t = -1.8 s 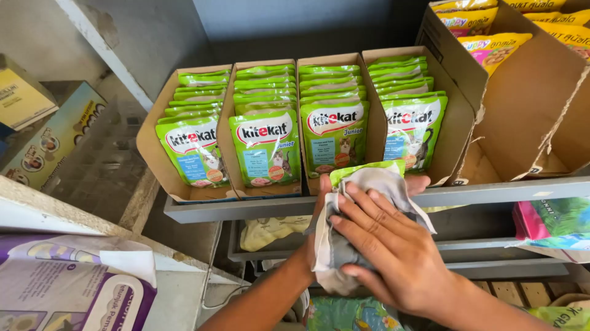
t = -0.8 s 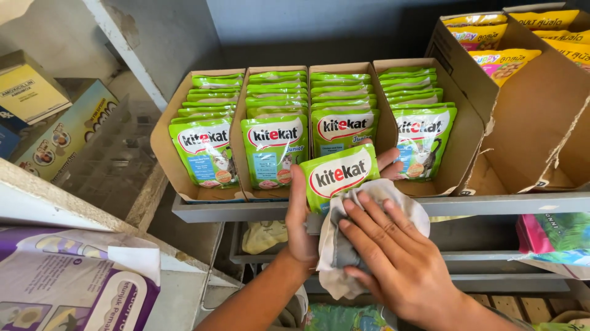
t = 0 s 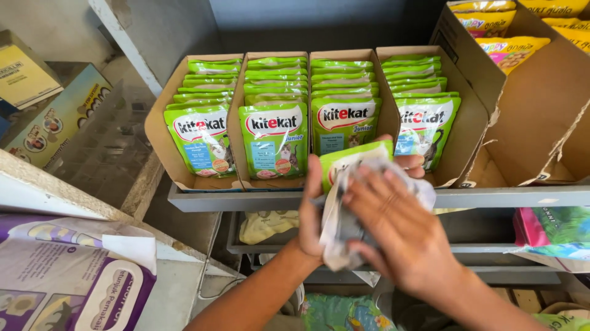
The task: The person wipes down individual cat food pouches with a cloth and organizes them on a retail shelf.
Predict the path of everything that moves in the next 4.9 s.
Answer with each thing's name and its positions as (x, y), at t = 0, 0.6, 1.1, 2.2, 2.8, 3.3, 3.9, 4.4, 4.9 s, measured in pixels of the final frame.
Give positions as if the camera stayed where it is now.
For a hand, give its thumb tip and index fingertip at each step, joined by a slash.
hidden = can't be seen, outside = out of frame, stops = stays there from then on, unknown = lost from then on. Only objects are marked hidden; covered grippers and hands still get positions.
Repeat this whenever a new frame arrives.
green Kitekat cat food pouch: (350, 167) (347, 176) (328, 180) (353, 172) (351, 175) (373, 198) (377, 171) (389, 159) (357, 164)
grey and white striped cloth: (364, 211) (368, 213) (350, 251) (361, 220) (374, 228) (402, 257) (348, 243) (361, 221) (372, 219)
left hand: (305, 152)/(389, 146) (302, 163)/(392, 150) (256, 153)/(343, 119) (303, 162)/(390, 146) (289, 171)/(366, 129) (363, 189)/(381, 156) (319, 165)/(394, 150) (318, 170)/(407, 162) (309, 163)/(393, 139)
right hand: (346, 242)/(351, 196) (354, 241)/(361, 196) (336, 290)/(339, 239) (348, 255)/(351, 214) (351, 268)/(370, 216) (424, 224)/(412, 199) (343, 280)/(331, 239) (348, 262)/(347, 202) (357, 252)/(362, 194)

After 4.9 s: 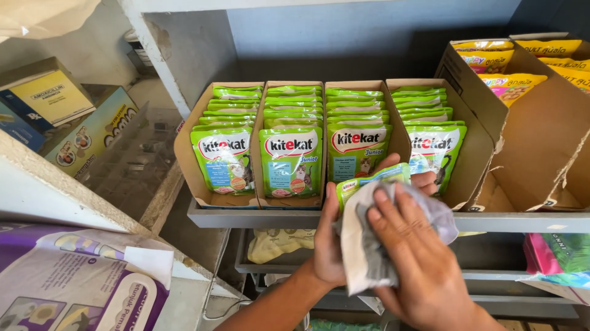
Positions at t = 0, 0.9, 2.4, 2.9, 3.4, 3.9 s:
green Kitekat cat food pouch: (369, 181) (377, 187) (375, 182) (368, 198) (391, 198) (357, 233)
grey and white striped cloth: (383, 234) (373, 246) (380, 239) (382, 252) (381, 257) (406, 229)
left hand: (324, 179)/(402, 159) (323, 179)/(412, 186) (331, 182)/(410, 176) (319, 185)/(392, 160) (339, 195)/(420, 184) (330, 188)/(403, 174)
right hand: (368, 266)/(374, 210) (373, 274)/(368, 217) (347, 286)/(354, 217) (359, 298)/(367, 226) (359, 294)/(366, 226) (375, 268)/(385, 200)

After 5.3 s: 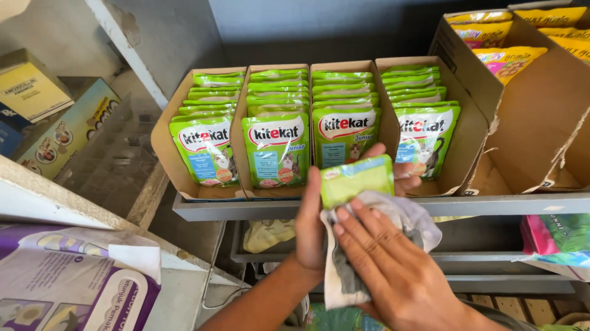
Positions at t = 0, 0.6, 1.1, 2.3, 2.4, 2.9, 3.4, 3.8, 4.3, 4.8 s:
green Kitekat cat food pouch: (358, 186) (357, 173) (350, 184) (325, 188) (325, 190) (335, 190) (335, 198) (343, 198) (347, 190) (388, 197)
grey and white striped cloth: (369, 246) (372, 227) (365, 250) (374, 260) (375, 257) (364, 267) (431, 262) (379, 233) (371, 261) (424, 254)
left hand: (311, 164)/(384, 147) (316, 169)/(384, 151) (310, 172)/(365, 136) (257, 159)/(325, 121) (258, 160)/(326, 121) (272, 162)/(338, 128) (276, 167)/(344, 126) (295, 170)/(368, 138) (276, 183)/(351, 136) (364, 207)/(348, 154)
right hand: (354, 296)/(344, 225) (359, 272)/(349, 207) (356, 283)/(350, 220) (371, 283)/(347, 234) (371, 280)/(351, 231) (363, 298)/(344, 237) (440, 266)/(428, 213) (363, 265)/(363, 212) (354, 276)/(369, 223) (430, 233)/(426, 204)

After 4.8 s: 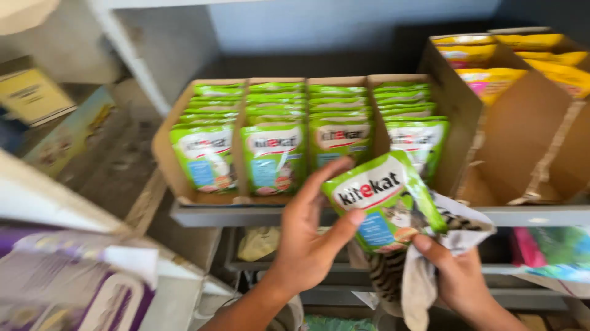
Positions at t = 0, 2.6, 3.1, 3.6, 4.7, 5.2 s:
green Kitekat cat food pouch: (383, 204) (421, 148) stops
green Kitekat cat food pouch: hidden outside outside outside (369, 174) (330, 175)
grey and white striped cloth: (419, 262) hidden hidden (439, 244) (435, 225) (469, 221)
left hand: (358, 212)/(344, 163) outside outside (583, 22)/outside (354, 180)/(356, 170) (258, 152)/(330, 111)

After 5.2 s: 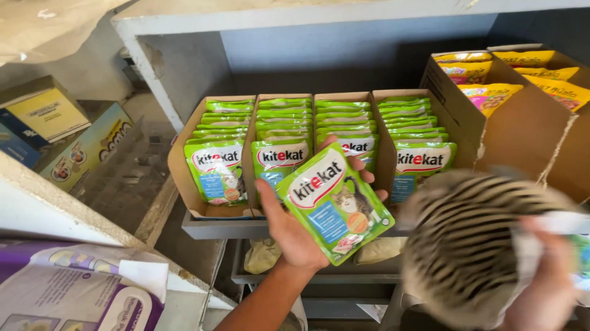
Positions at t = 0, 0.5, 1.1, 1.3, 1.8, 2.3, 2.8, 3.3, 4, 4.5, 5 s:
green Kitekat cat food pouch: (335, 203) (353, 183) (349, 198) (327, 212) (358, 195) (334, 238) (362, 202) (376, 195) (337, 207) (354, 205) (341, 219)
grey and white striped cloth: (475, 248) (348, 244) (349, 254) (370, 227) (363, 245) (383, 228) (354, 262) (362, 245) (370, 237) (371, 265) (387, 264)
left hand: (263, 179)/(335, 139) (302, 175)/(379, 164) (289, 182)/(386, 168) (305, 188)/(385, 181) (309, 181)/(394, 183) (309, 192)/(375, 192) (303, 184)/(398, 181) (310, 181)/(401, 184) (286, 190)/(369, 169) (302, 200)/(372, 161) (295, 186)/(364, 158)
right hand: (519, 229)/(505, 218) (343, 297)/(327, 237) (348, 287)/(345, 226) (357, 275)/(356, 213) (357, 279)/(358, 217) (370, 268)/(377, 208) (355, 296)/(351, 233) (353, 290)/(352, 227) (368, 272)/(369, 210) (376, 278)/(361, 246) (403, 285)/(388, 230)

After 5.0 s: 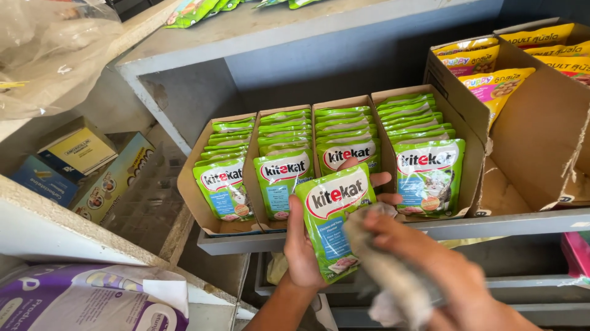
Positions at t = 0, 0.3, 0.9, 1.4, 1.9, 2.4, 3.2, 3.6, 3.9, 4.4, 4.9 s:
green Kitekat cat food pouch: (338, 223) (342, 218) (349, 208) (339, 217) (361, 211) (381, 202) (349, 212) (338, 236) (349, 208) (334, 213) (339, 219)
grey and white striped cloth: (387, 267) (368, 252) (357, 273) (381, 241) (357, 276) (366, 260) (374, 257) (384, 245) (363, 258) (361, 268) (365, 283)
left hand: (287, 195)/(357, 160) (338, 201)/(381, 183) (288, 200)/(372, 170) (313, 220)/(376, 205) (298, 199)/(390, 182) (299, 215)/(393, 196) (293, 201)/(379, 177) (303, 204)/(391, 186) (303, 198)/(381, 176) (282, 202)/(345, 162) (285, 202)/(346, 163)
right hand: (406, 287)/(385, 231) (377, 290)/(371, 225) (366, 312)/(350, 247) (375, 291)/(373, 220) (362, 299)/(347, 249) (367, 307)/(351, 237) (373, 302)/(368, 231) (376, 286)/(377, 220) (365, 303)/(353, 234) (363, 296)/(339, 250) (365, 305)/(335, 265)

